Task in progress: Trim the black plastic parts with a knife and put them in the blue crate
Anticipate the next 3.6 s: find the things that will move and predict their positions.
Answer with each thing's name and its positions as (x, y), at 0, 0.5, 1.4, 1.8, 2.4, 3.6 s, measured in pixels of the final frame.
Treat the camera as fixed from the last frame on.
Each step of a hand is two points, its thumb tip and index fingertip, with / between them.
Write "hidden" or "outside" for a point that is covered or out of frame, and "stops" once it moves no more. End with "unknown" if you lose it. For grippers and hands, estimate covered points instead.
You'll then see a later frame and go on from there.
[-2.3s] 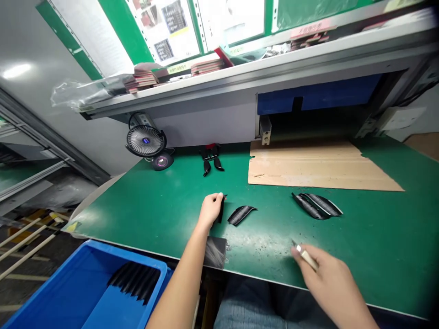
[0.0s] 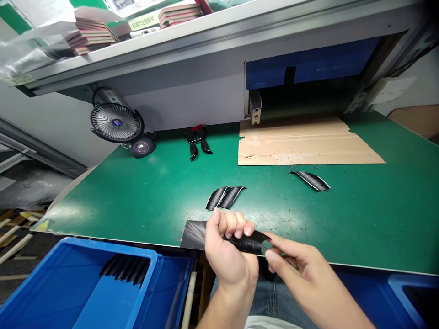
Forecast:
utility knife: (289, 260) (284, 261) (291, 248) (340, 257) (321, 207) (286, 259)
curved black plastic part: (250, 242) (248, 240) (257, 236) (240, 220) (296, 194) (303, 198)
curved black plastic part: (311, 181) (311, 181) (311, 181) (311, 181) (311, 181) (248, 246)
left hand: (218, 211)/(222, 241) (221, 209)/(223, 238) (232, 206)/(231, 230) (215, 200)/(217, 222) (258, 204)/(248, 198) (199, 219)/(213, 248)
right hand: (267, 255)/(254, 235) (270, 249)/(259, 248) (273, 241)/(272, 232) (309, 244)/(310, 240) (316, 198)/(317, 204) (263, 260)/(249, 241)

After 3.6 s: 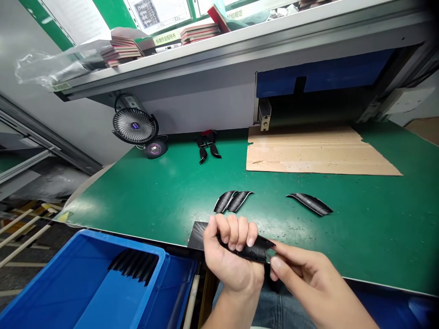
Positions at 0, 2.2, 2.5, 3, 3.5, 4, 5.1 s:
utility knife: (294, 268) (347, 238) stops
curved black plastic part: (224, 201) (261, 257) (212, 281) (211, 257) (197, 255) (205, 259) (205, 259)
curved black plastic part: (257, 249) (316, 225) stops
left hand: (213, 217)/(224, 246) (240, 249)/(249, 253) (205, 258)/(214, 262) (177, 218)/(179, 216) (175, 219)/(177, 218) stops

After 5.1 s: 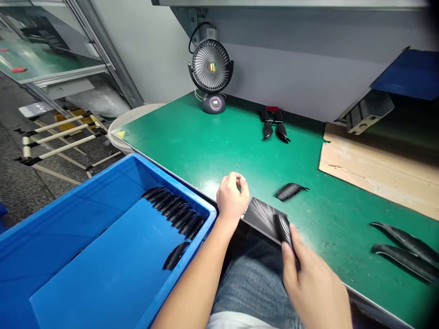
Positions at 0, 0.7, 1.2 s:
curved black plastic part: (285, 234) (292, 249) (309, 208)
curved black plastic part: (290, 191) (290, 191) (304, 188)
left hand: (239, 179)/(241, 179) (243, 177)/(244, 177) (314, 193)/(313, 192)
right hand: (283, 237)/(286, 219) (302, 258)/(303, 229) (339, 222)/(319, 206)

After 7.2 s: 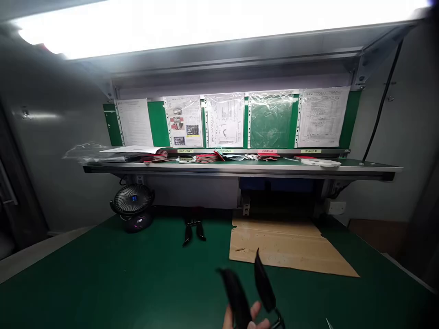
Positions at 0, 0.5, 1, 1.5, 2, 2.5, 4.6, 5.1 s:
black plastic runner: hidden outside outside outside outside (242, 315) (166, 307) hidden
curved black plastic part: hidden hidden (249, 319) (251, 308) (234, 296) (217, 285) hidden hidden
curved black plastic part: hidden outside (278, 300) outside outside (296, 294) stops
curved black plastic part: hidden outside outside outside (295, 322) (313, 290) stops

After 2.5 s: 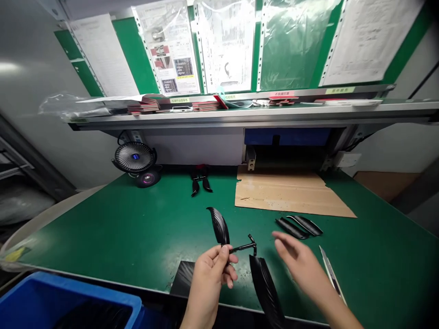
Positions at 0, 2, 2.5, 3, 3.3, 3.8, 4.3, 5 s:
utility knife: (332, 274) hidden hidden hidden (299, 296) (259, 310) (254, 299) (266, 292)
black plastic runner: (243, 247) (174, 243) hidden hidden hidden hidden hidden hidden
curved black plastic part: (219, 226) hidden hidden (248, 240) stops
curved black plastic part: (266, 289) hidden hidden (231, 269) (237, 263) (233, 268) (230, 268) (235, 270)
left hand: (233, 246)/(234, 251) (163, 249)/(174, 255) unknown

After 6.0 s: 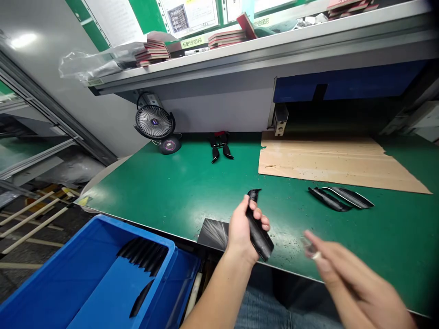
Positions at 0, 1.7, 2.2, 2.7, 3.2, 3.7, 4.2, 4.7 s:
utility knife: (314, 254) (305, 257) (315, 258) (324, 258) (325, 219) (317, 267) (282, 257) (281, 256)
curved black plastic part: (259, 235) (261, 235) (229, 213) (236, 200) (241, 192) stops
curved black plastic part: (329, 199) (329, 199) (329, 199) (329, 199) (305, 207) (276, 236) (265, 235) (266, 241)
left hand: (251, 197)/(255, 209) (242, 196)/(250, 212) (224, 186)/(223, 191) (243, 176)/(241, 177) (269, 195)/(269, 195) (259, 202)/(262, 213) (235, 203)/(239, 228) (236, 207)/(241, 234)
right hand: (318, 266)/(307, 238) (279, 251)/(280, 248) unknown

